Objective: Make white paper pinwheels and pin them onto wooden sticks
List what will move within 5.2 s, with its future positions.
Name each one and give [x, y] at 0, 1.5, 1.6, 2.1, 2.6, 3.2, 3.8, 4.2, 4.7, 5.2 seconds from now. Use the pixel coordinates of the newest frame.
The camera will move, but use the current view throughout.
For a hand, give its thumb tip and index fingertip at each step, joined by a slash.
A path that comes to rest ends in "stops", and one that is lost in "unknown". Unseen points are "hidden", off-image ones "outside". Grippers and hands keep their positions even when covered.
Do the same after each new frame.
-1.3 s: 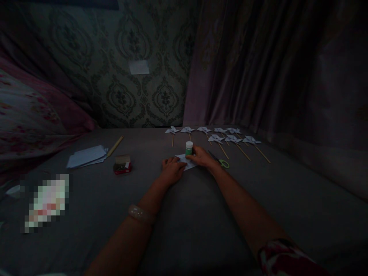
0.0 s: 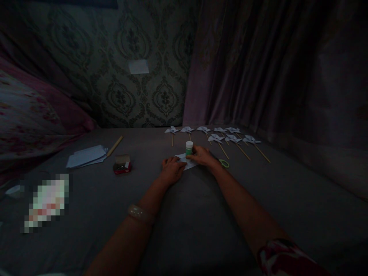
green and white glue stick: [189, 150] [189, 150] [189, 150] [189, 150] [188, 150] [189, 150] [190, 147] [200, 132] [182, 146] [174, 148]
left hand: [184, 167]/[187, 164] [184, 167]/[187, 164] [184, 167]/[187, 164] [184, 167]/[187, 164] [184, 167]/[187, 164] [183, 167]/[187, 164] [184, 167]/[187, 164] [182, 161]/[184, 156] [180, 151]/[178, 146] [178, 150]/[176, 146]
right hand: [187, 157]/[188, 152] [187, 157]/[187, 153] [187, 158]/[188, 153] [186, 157]/[188, 152] [184, 157]/[188, 150] [186, 158]/[188, 152] [184, 152]/[191, 151] [196, 131]/[196, 134] [184, 143]/[184, 148] [180, 146]/[175, 154]

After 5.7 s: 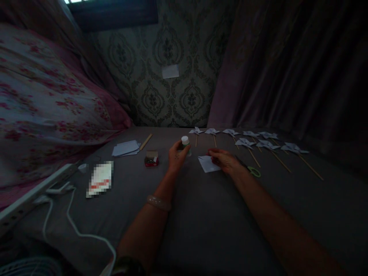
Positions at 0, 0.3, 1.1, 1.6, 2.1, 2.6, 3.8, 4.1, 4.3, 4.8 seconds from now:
green and white glue stick: [186, 146] [171, 143] [163, 146] stops
left hand: [190, 146]/[186, 141] [175, 143]/[172, 140] [165, 144]/[162, 143] [165, 146]/[163, 145] [165, 147]/[163, 144] [166, 148]/[163, 144] [200, 155]/[202, 156] [197, 157]/[198, 158] stops
right hand: [209, 153]/[209, 150] [211, 153]/[212, 151] [211, 154]/[210, 153] [210, 154]/[210, 154] [210, 155]/[209, 154] [210, 155]/[209, 155] [221, 153]/[218, 155] [213, 166]/[211, 161] [208, 173]/[208, 164] [209, 170]/[208, 167]

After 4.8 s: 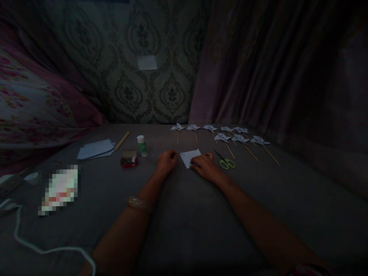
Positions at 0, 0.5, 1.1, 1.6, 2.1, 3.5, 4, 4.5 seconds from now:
white paper square with diagonal cuts: [191, 158] [191, 156] [187, 153] [185, 145] [187, 139] [192, 142] stops
left hand: [176, 155]/[178, 155] [178, 156]/[180, 157] [183, 143]/[189, 152] [183, 146]/[183, 145] [186, 143]/[183, 141] [194, 145]/[193, 144] [196, 146]/[194, 144] [195, 148]/[194, 145]
right hand: [191, 166]/[190, 164] [192, 164]/[191, 165] [195, 156]/[192, 154] [191, 159]/[186, 158] [193, 153]/[193, 153] [198, 149]/[197, 150] stops

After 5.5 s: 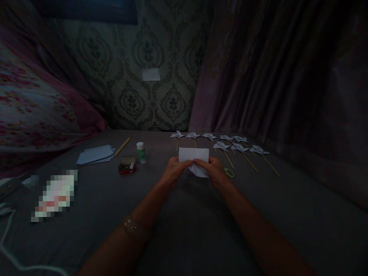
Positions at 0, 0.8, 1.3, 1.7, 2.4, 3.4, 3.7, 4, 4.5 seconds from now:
white paper square with diagonal cuts: [194, 159] [195, 158] [195, 158] [183, 154] [185, 155] [192, 155] stops
left hand: [193, 162]/[194, 161] [195, 162]/[195, 159] [194, 161]/[193, 159] [183, 157]/[180, 155] [184, 157]/[181, 157] [193, 159]/[192, 158] stops
right hand: [194, 160]/[195, 157] [195, 157]/[196, 156] [194, 157]/[195, 156] [201, 157]/[200, 150] [194, 163]/[193, 162] [198, 158]/[198, 159] stops

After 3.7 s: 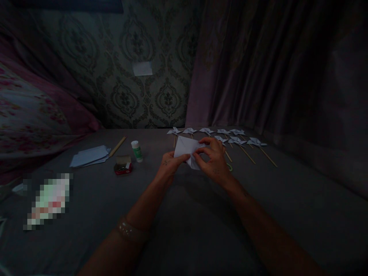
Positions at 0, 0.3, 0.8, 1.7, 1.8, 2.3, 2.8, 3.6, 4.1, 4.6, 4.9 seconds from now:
right hand: [195, 154]/[195, 155] [195, 154]/[194, 155] [194, 155]/[194, 156] [205, 145]/[206, 146] [204, 147]/[205, 147] [203, 148]/[204, 149] [197, 151]/[197, 153] [192, 157]/[190, 158] [191, 157]/[189, 157] [195, 159]/[189, 157] [197, 159]/[188, 158]

